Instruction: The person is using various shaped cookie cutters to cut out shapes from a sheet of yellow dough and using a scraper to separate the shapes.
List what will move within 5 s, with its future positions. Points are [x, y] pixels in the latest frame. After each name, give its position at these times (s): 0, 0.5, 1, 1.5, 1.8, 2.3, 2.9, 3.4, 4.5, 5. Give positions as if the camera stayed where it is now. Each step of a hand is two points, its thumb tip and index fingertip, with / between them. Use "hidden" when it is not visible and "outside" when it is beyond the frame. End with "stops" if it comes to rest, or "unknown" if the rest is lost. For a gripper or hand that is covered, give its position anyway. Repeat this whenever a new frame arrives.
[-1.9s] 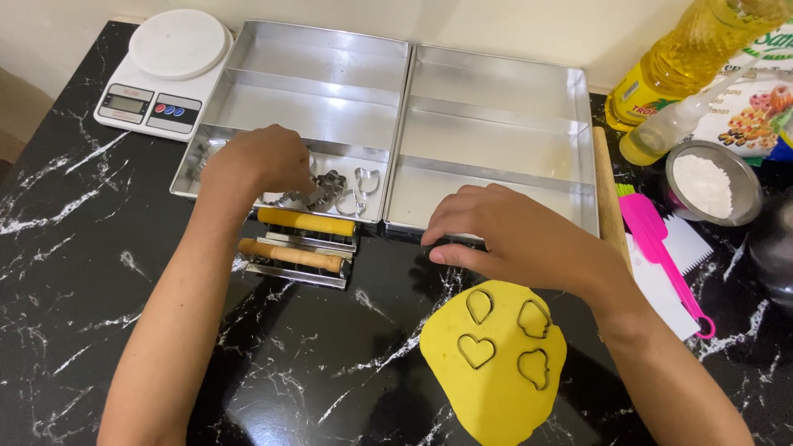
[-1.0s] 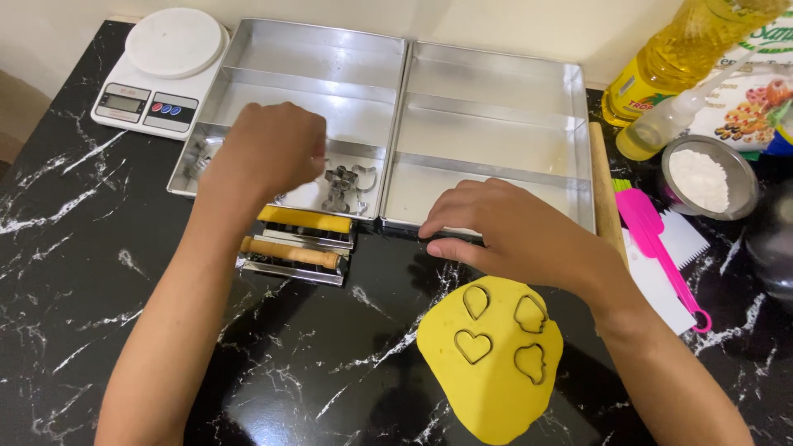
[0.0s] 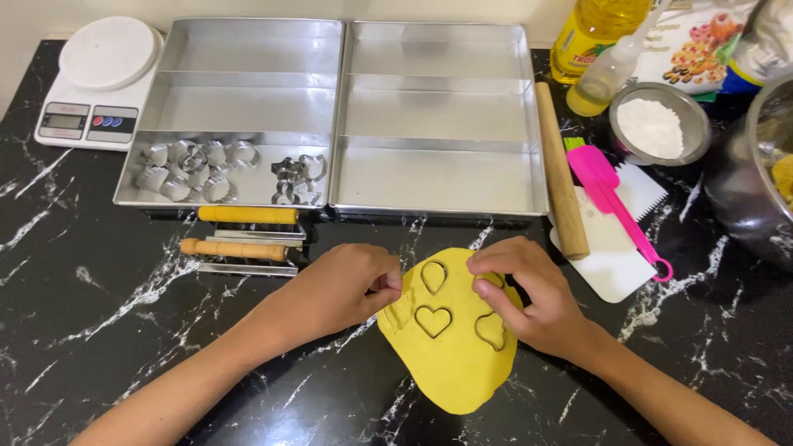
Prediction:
left hand: [396, 296]/[388, 291] [399, 286]/[395, 275] [395, 344]/[386, 295] [396, 360]/[388, 294] [374, 312]/[380, 297] [371, 329]/[378, 316] [378, 337]/[376, 324] [379, 337]/[376, 322] [382, 348]/[375, 328] [372, 317]/[377, 304]
right hand: [477, 285]/[476, 267] [486, 275]/[486, 264] [494, 269]/[498, 256] [491, 270]/[493, 260] [470, 318]/[460, 307] [459, 350]/[428, 331] [455, 350]/[413, 325] [453, 354]/[410, 332] [443, 355]/[413, 333] [424, 370]/[400, 343]

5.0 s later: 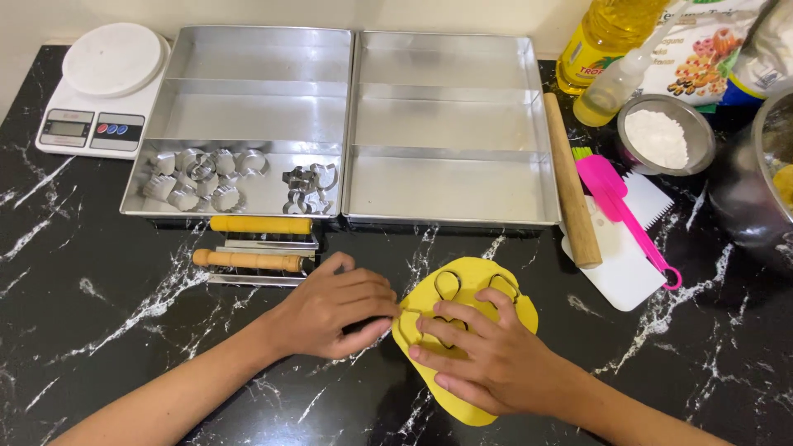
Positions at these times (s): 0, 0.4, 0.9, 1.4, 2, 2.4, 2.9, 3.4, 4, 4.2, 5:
left hand: [387, 326]/[393, 313] [391, 312]/[396, 294] [407, 354]/[400, 319] [394, 342]/[400, 305] [384, 357]/[397, 322] [380, 368]/[398, 325] [391, 365]/[393, 331] [406, 364]/[402, 308] [411, 353]/[404, 310] [399, 325]/[399, 301] [396, 356]/[397, 339]
right hand: [440, 379]/[415, 352] [445, 365]/[424, 336] [420, 349]/[417, 317] [428, 344]/[423, 314] [437, 379]/[417, 350] [434, 378]/[414, 350] [435, 374]/[419, 348] [430, 352]/[425, 322] [441, 346]/[428, 320] [444, 379]/[420, 348] [437, 372]/[425, 344]

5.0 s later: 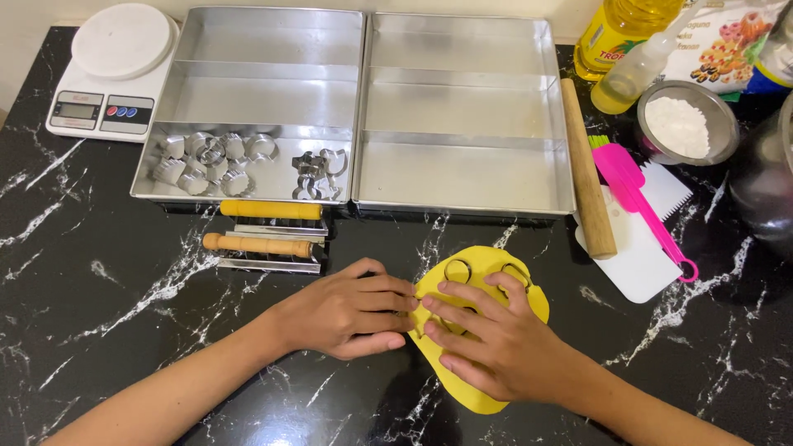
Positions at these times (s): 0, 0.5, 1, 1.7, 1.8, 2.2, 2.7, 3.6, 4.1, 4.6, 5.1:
left hand: [404, 342]/[405, 326] [402, 352]/[402, 330] [399, 353]/[404, 325] [402, 340]/[404, 321] [401, 340]/[406, 322] [401, 345]/[401, 326] [399, 342]/[400, 325] [400, 349]/[398, 326] [397, 217]/[378, 211] [262, 155]/[248, 160] [224, 156]/[217, 149]
right hand: [445, 359]/[433, 331] [455, 350]/[434, 332] [472, 343]/[431, 331] [453, 355]/[431, 342] [451, 358]/[431, 344] [452, 356]/[430, 343] [452, 356]/[429, 341] [451, 355]/[430, 340] [437, 231]/[436, 222] [357, 204]/[359, 201] [314, 190]/[320, 189]

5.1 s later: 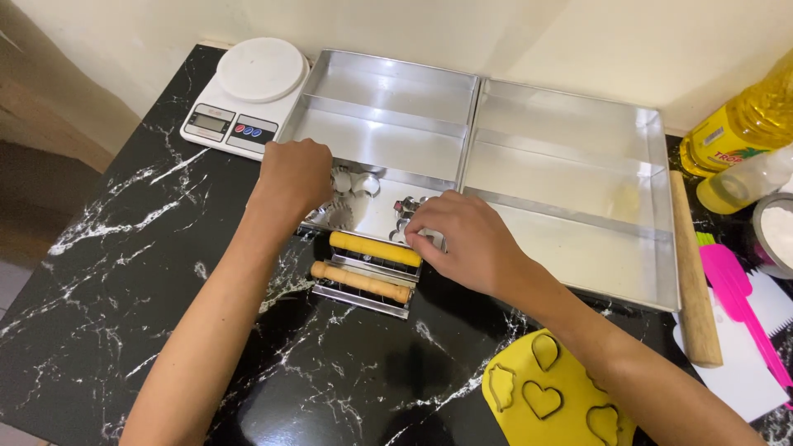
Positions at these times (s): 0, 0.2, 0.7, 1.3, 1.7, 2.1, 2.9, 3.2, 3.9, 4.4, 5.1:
rounded mango-shaped metal cookie cutter: hidden hidden [560, 317] [619, 426] outside outside outside outside outside outside outside
left hand: [318, 185]/[313, 178] [323, 182]/[315, 181] [515, 336]/[509, 320] [567, 420]/[566, 409] outside/[547, 430] [515, 443]/[540, 421] [523, 411]/[534, 396] [519, 404]/[531, 393] [517, 399]/[526, 388] [515, 401]/[522, 384] outside/[527, 438]
right hand: [412, 240]/[416, 239] [417, 242]/[419, 239] [550, 329]/[558, 316] [588, 440]/[597, 424] outside outside outside/[539, 430] outside/[543, 436] outside/[551, 441] outside/[543, 436] [612, 430]/[608, 402]

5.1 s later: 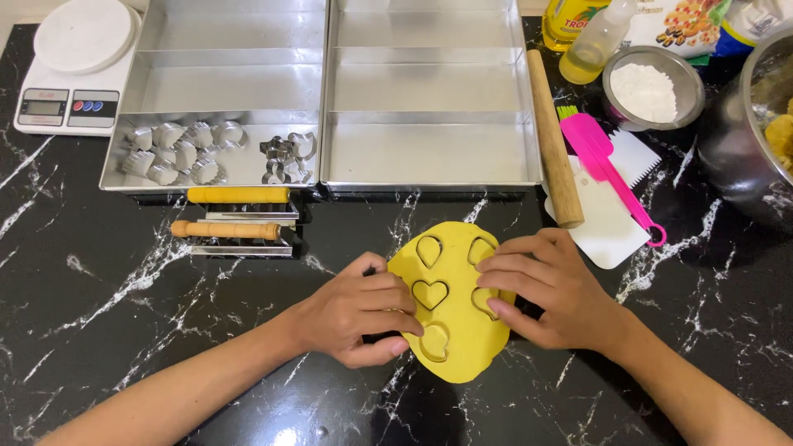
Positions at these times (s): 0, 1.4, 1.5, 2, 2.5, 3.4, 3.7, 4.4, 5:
left hand: [403, 343]/[413, 331] [403, 371]/[409, 351] [403, 371]/[411, 351] [398, 378]/[409, 354] [420, 367]/[423, 326] [412, 369]/[414, 351] [411, 374]/[411, 357] [410, 379]/[407, 355] [412, 378]/[403, 354]
right hand: [492, 306]/[483, 281] [479, 364]/[440, 349] [479, 367]/[442, 351] [483, 369]/[440, 353] [442, 373]/[435, 329] [475, 364]/[437, 352] [476, 363]/[442, 353] [482, 359]/[443, 354] [474, 359]/[443, 353]

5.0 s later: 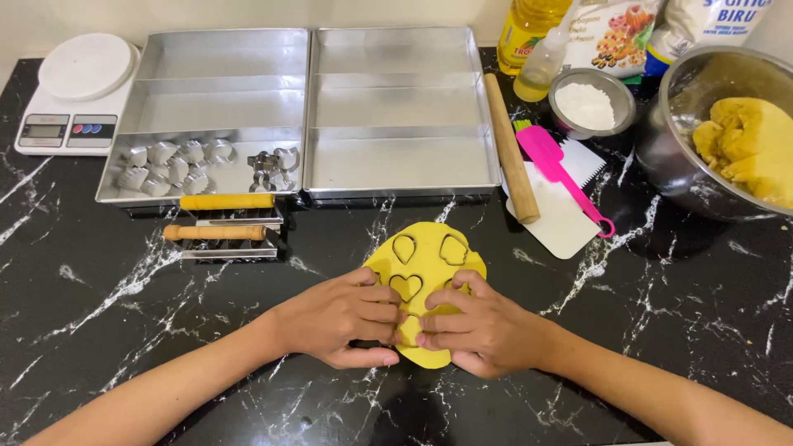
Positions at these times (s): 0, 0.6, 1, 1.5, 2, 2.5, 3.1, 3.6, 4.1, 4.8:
left hand: [392, 364]/[384, 343] [390, 366]/[389, 345] [388, 367]/[389, 344] [401, 347]/[408, 315] [401, 348]/[399, 323] [437, 330]/[441, 289] [432, 311]/[442, 251] [431, 303]/[433, 259] [379, 298]/[397, 247] [375, 343]/[399, 289]
right hand: [450, 347]/[421, 341] [452, 348]/[423, 343] [459, 342]/[424, 340] [430, 350]/[416, 319] [419, 349]/[417, 316] [472, 310]/[464, 276] [476, 284]/[463, 249] [474, 282]/[468, 254] [429, 292]/[411, 254] [438, 323]/[417, 291]

